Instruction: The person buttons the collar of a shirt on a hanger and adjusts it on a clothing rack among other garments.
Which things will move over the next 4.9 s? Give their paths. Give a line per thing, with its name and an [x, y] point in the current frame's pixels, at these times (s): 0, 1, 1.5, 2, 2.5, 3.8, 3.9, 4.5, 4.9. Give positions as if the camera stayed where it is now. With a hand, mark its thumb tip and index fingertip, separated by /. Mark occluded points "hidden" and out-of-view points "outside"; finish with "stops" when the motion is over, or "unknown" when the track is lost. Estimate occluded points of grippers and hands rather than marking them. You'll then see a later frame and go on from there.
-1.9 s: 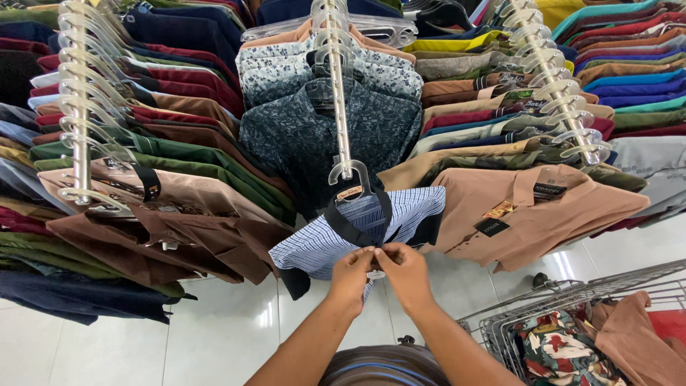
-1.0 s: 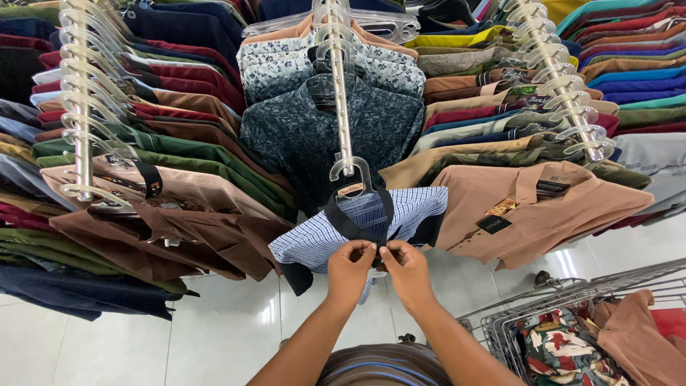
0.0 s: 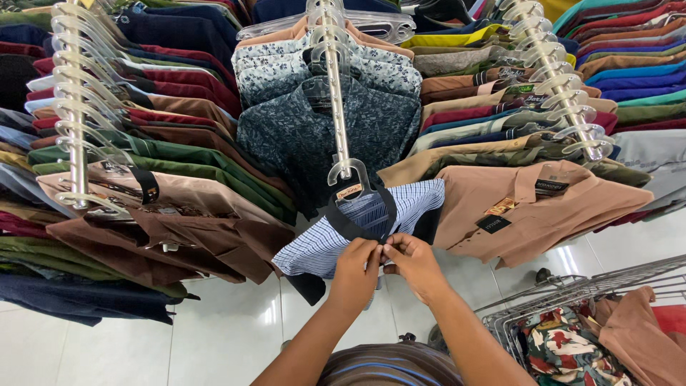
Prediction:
blue checked shirt with black sleeves on a hanger: [356, 232] [356, 228] [357, 227] [359, 229] [360, 232] [358, 232] [355, 234] [356, 231] [367, 243]
left hand: [377, 248]/[382, 248] [372, 243]/[375, 239] [373, 242]/[379, 240] [374, 242]/[378, 241] [375, 244]/[376, 240] [355, 243]/[355, 243] [329, 223]/[322, 217] [301, 226]/[292, 225] [308, 264]/[289, 253]
right hand: [384, 246]/[384, 246] [377, 244]/[377, 247] [380, 242]/[380, 244] [382, 240]/[379, 247] [384, 244]/[379, 247] [385, 242]/[388, 236] [400, 226]/[401, 216] [410, 219]/[426, 216] [435, 222]/[452, 227]

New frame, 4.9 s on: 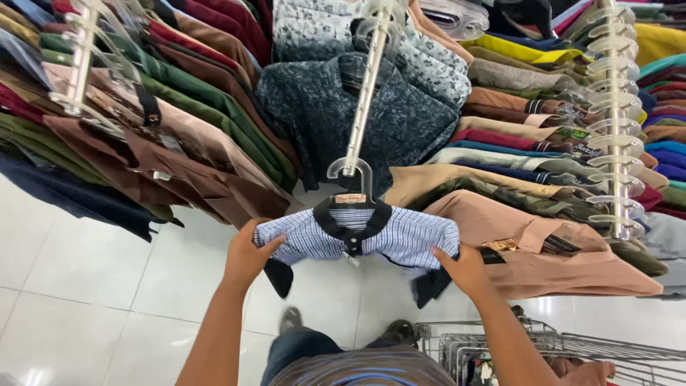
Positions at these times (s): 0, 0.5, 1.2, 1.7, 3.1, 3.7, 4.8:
blue checked shirt with black sleeves on a hanger: [354, 238] [331, 263] [327, 271] [337, 250] [348, 198] [346, 216] [337, 206]
left hand: [288, 240]/[274, 222] [209, 263]/[211, 261] [153, 253]/[158, 263] [149, 300]/[155, 294] [316, 185]/[319, 182] [272, 214]/[276, 197] [251, 206]/[241, 198]
right hand: [429, 241]/[444, 250] [443, 321]/[446, 317] [485, 335]/[486, 334] [501, 363]/[509, 356] [383, 207]/[392, 200] [422, 225]/[430, 233] [403, 219]/[432, 198]

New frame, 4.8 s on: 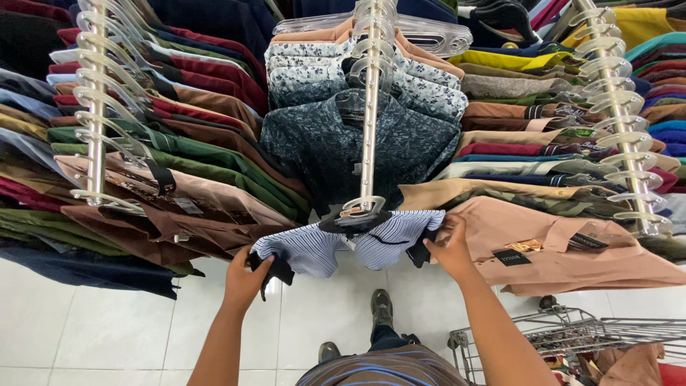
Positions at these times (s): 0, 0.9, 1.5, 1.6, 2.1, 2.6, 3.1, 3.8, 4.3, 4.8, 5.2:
blue checked shirt with black sleeves on a hanger: [356, 240] [362, 253] [366, 252] [366, 250] [364, 254] [359, 248] [359, 279] [368, 302] [382, 319] [381, 322] [373, 315]
left hand: [273, 256]/[262, 249] [250, 258]/[251, 251] [271, 260]/[266, 261] [259, 261]/[256, 257] [316, 263]/[311, 254] [312, 247]/[297, 262] [299, 337]/[292, 328] [286, 376]/[290, 376] [263, 377]/outside outside outside/[298, 369]
right hand: [423, 240]/[447, 214] [461, 261]/[471, 265] [426, 252]/[423, 256] [417, 245]/[426, 244] [424, 254]/[433, 246] [415, 270]/[429, 267] [419, 328]/[424, 330] [464, 367]/[462, 354] [512, 350]/[508, 338] [502, 362]/[477, 354] [456, 350]/[455, 337]

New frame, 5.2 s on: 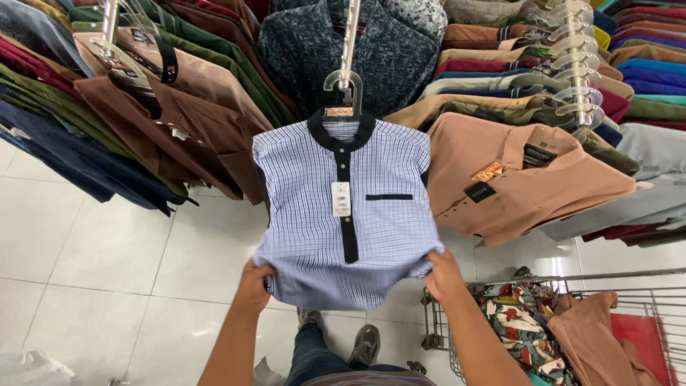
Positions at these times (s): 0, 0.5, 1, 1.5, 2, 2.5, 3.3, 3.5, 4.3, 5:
blue checked shirt with black sleeves on a hanger: [347, 214] [347, 211] [343, 213] [352, 234] [347, 229] [352, 215] [326, 145] [327, 140] [380, 114] [363, 76]
left hand: [277, 270]/[274, 254] [244, 256]/[249, 243] [255, 263]/[248, 258] [285, 316]/[285, 318] [248, 278]/[257, 285] [266, 296]/[272, 292] [291, 154]/[300, 154] [293, 134]/[302, 138] [370, 15]/outside [363, 41]/[354, 4]
right hand: [419, 252]/[419, 242] [427, 221]/[436, 236] [443, 246]/[441, 248] [422, 310]/[436, 305] [449, 270]/[447, 287] [438, 272]/[435, 266] [356, 133]/[361, 133] [364, 135]/[374, 145] [394, 78]/[397, 79] [375, 38]/[375, 37]

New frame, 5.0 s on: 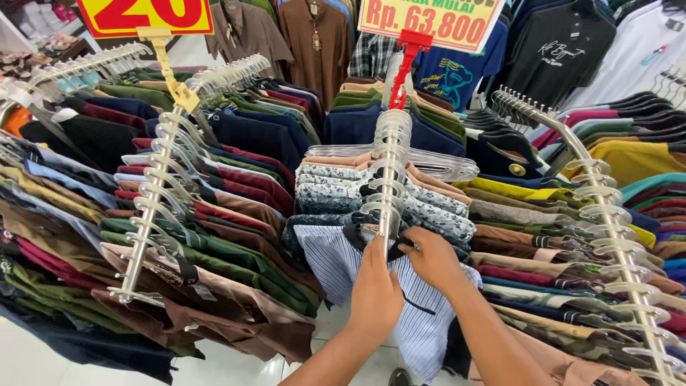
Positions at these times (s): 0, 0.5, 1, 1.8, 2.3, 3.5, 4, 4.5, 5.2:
blue checked shirt with black sleeves on a hanger: [391, 284] [388, 279] [373, 281] [375, 266] [377, 266] [374, 272] [367, 270] [378, 268] [376, 265]
left hand: [393, 271]/[381, 234] [405, 265]/[381, 235] [313, 262]/[307, 254] [348, 277]/[354, 270] [308, 238]/[278, 219] [308, 248]/[311, 249] [301, 233]/[303, 235] [284, 253]/[282, 243] [297, 238]/[296, 233]
right hand: [402, 246]/[401, 241] [402, 245]/[395, 238] [418, 271]/[421, 261] [415, 265]/[407, 271] [431, 315]/[434, 306] [431, 321]/[428, 314] [424, 280]/[443, 280] [452, 288]/[475, 278] [449, 267]/[450, 260]

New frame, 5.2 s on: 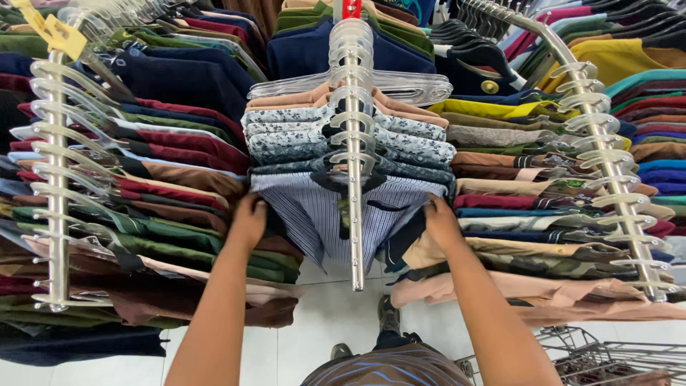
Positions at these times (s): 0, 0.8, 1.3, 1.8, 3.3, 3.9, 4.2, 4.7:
blue checked shirt with black sleeves on a hanger: [352, 212] [354, 216] [359, 228] [338, 242] [350, 215] [345, 211] [346, 210] [354, 214]
left hand: [260, 198]/[258, 193] [284, 220]/[274, 217] [292, 291]/[301, 283] [258, 276]/[254, 284] [302, 228]/[300, 223] [313, 206]/[295, 180] [245, 197]/[256, 144] [257, 200]/[239, 159]
right hand: [427, 203]/[427, 195] [405, 226]/[404, 213] [391, 228]/[395, 212] [377, 230]/[382, 214] [401, 216]/[403, 209] [406, 199]/[412, 175] [422, 188]/[426, 162] [451, 200]/[451, 165]

